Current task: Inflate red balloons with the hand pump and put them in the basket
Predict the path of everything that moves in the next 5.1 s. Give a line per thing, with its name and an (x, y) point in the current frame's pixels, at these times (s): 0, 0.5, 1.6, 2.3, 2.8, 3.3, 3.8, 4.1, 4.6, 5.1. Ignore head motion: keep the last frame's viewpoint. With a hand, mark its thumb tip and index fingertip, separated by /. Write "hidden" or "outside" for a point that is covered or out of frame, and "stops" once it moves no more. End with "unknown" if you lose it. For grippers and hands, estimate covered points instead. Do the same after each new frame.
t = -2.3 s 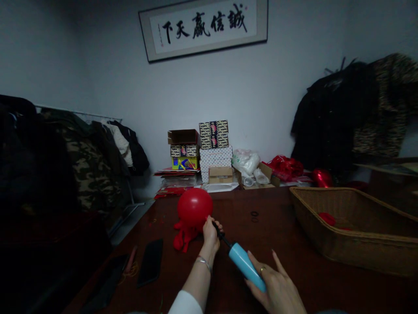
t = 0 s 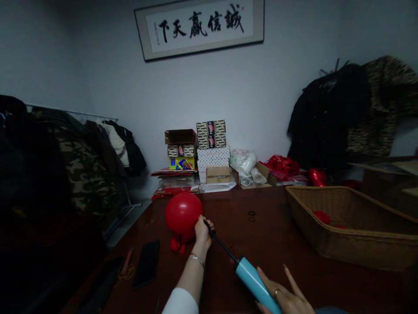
red balloon: (183, 213) (191, 213) (189, 208) (192, 211) (188, 206) (192, 207) (199, 211) (214, 212) (233, 232) (212, 249)
light blue hand pump: (251, 278) (232, 255) (244, 268) (232, 256) (237, 260) (265, 244) (265, 243) (253, 251) stops
left hand: (203, 213)/(204, 220) (210, 217)/(212, 224) (206, 213)/(207, 220) (212, 217)/(212, 224) (209, 216)/(209, 221) (208, 224)/(209, 229) (210, 230)/(210, 238) (217, 238)/(217, 248) (212, 242)/(205, 246) (209, 241)/(214, 234)
right hand: (264, 302)/(255, 269) (241, 268)/(236, 244) (253, 286)/(246, 257) (241, 270)/(237, 246) (248, 278)/(242, 252) (269, 255)/(273, 242) (267, 250)/(271, 235) (224, 251)/(216, 224) (217, 252)/(215, 225) (212, 256)/(216, 222)

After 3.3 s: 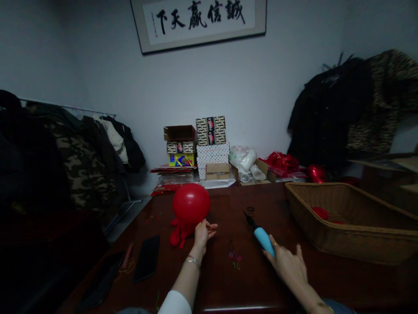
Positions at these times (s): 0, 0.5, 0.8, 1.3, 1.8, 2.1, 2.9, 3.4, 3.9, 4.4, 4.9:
red balloon: (191, 203) (198, 207) (213, 208) (232, 228) (211, 244) (205, 242) (204, 250) (202, 245) (202, 252) stops
light blue hand pump: (264, 240) (264, 239) (254, 247) stops
left hand: (207, 220)/(208, 225) (209, 226)/(209, 234) (216, 233)/(215, 244) (211, 237)/(204, 242) (208, 237)/(213, 230) (206, 241)/(211, 234) (200, 241)/(206, 236) (200, 244)/(203, 237) (202, 239)/(207, 234) stops
right hand: (268, 250)/(271, 237) (265, 245)/(270, 230) (223, 246)/(215, 220) (216, 247)/(214, 221) (211, 252)/(215, 218) (213, 251)/(212, 223) (206, 258)/(208, 223) (198, 259)/(206, 226) (209, 250)/(214, 218) (242, 251)/(239, 245) (242, 258)/(238, 257)

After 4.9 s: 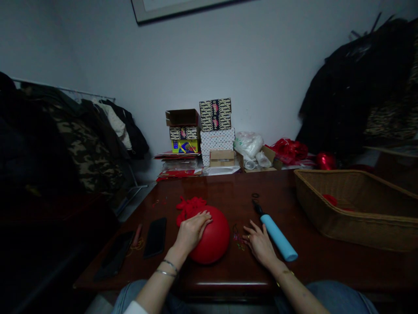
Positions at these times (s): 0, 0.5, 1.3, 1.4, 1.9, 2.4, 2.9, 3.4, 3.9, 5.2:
right hand: (246, 240)/(242, 239) (244, 234)/(241, 236) (218, 220)/(213, 220) (218, 220)/(213, 221) (216, 224)/(216, 227) (222, 219)/(222, 224) (221, 213)/(225, 221) (221, 217)/(219, 226) (222, 220)/(217, 226) (201, 224)/(199, 214)

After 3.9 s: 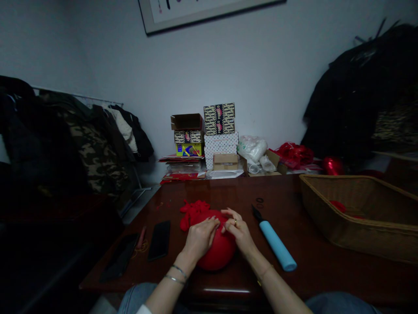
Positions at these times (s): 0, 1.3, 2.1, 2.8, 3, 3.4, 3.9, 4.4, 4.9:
red balloon: (216, 241) (211, 245) (209, 245) (208, 246) (207, 246) (207, 247) (207, 247) (206, 256) (208, 243)
small pink rubber band: (221, 227) hidden hidden hidden hidden hidden hidden (203, 230) hidden
left hand: (216, 228)/(221, 223) (212, 224)/(211, 225) (205, 227)/(212, 224) (205, 233)/(214, 229) (204, 231)/(212, 228) (202, 231)/(209, 233) (199, 237)/(205, 241) (199, 232)/(196, 238) (204, 223)/(203, 211)
right hand: (227, 225)/(222, 231) (207, 227)/(204, 218) (210, 230)/(206, 236) (210, 231)/(208, 237) (208, 232)/(207, 237) (208, 233)/(205, 236) (208, 235)/(203, 235) (205, 231)/(203, 231) (212, 227)/(206, 222)

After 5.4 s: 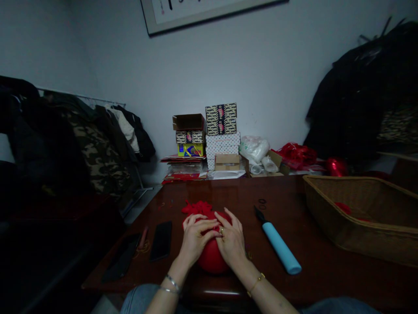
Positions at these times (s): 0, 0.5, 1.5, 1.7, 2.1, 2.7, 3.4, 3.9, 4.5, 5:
red balloon: (212, 245) (214, 242) (214, 242) (217, 243) (217, 245) (211, 242) (212, 242) (218, 236) (210, 236) (207, 248)
small pink rubber band: hidden hidden (212, 222) hidden hidden hidden hidden hidden (205, 226) (202, 225)
left hand: (217, 233)/(219, 223) (209, 227)/(215, 224) (206, 223)/(208, 221) (209, 225)/(213, 223) (211, 226)/(213, 224) (208, 229)/(210, 223) (207, 232)/(211, 227) (207, 230)/(208, 227) (200, 227)/(201, 224) (198, 230)/(200, 226)
right hand: (219, 231)/(211, 227) (221, 228)/(215, 216) (227, 239)/(222, 243) (216, 234)/(209, 232) (217, 218)/(219, 206) (212, 226)/(209, 227) (214, 228)/(211, 231) (214, 229)/(212, 232) (213, 230)/(208, 229) (210, 225)/(208, 224)

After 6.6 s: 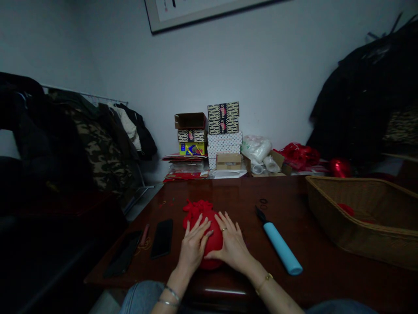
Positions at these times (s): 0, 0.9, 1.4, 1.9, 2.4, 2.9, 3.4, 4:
red balloon: (211, 240) (219, 223) (256, 206) (314, 191) (351, 185) (381, 183) (399, 185) (401, 197)
left hand: (208, 234)/(212, 223) (213, 224)/(218, 214) (252, 212)/(257, 200) (311, 199)/(318, 189) (350, 196)/(359, 185) (379, 193)/(388, 182) (396, 195)/(408, 184) (374, 194)/(376, 182)
right hand: (208, 259)/(215, 215) (224, 243)/(228, 208) (257, 226)/(268, 197) (308, 215)/(334, 184) (344, 211)/(380, 180) (370, 207)/(416, 178) (386, 208)/outside (386, 212)/outside

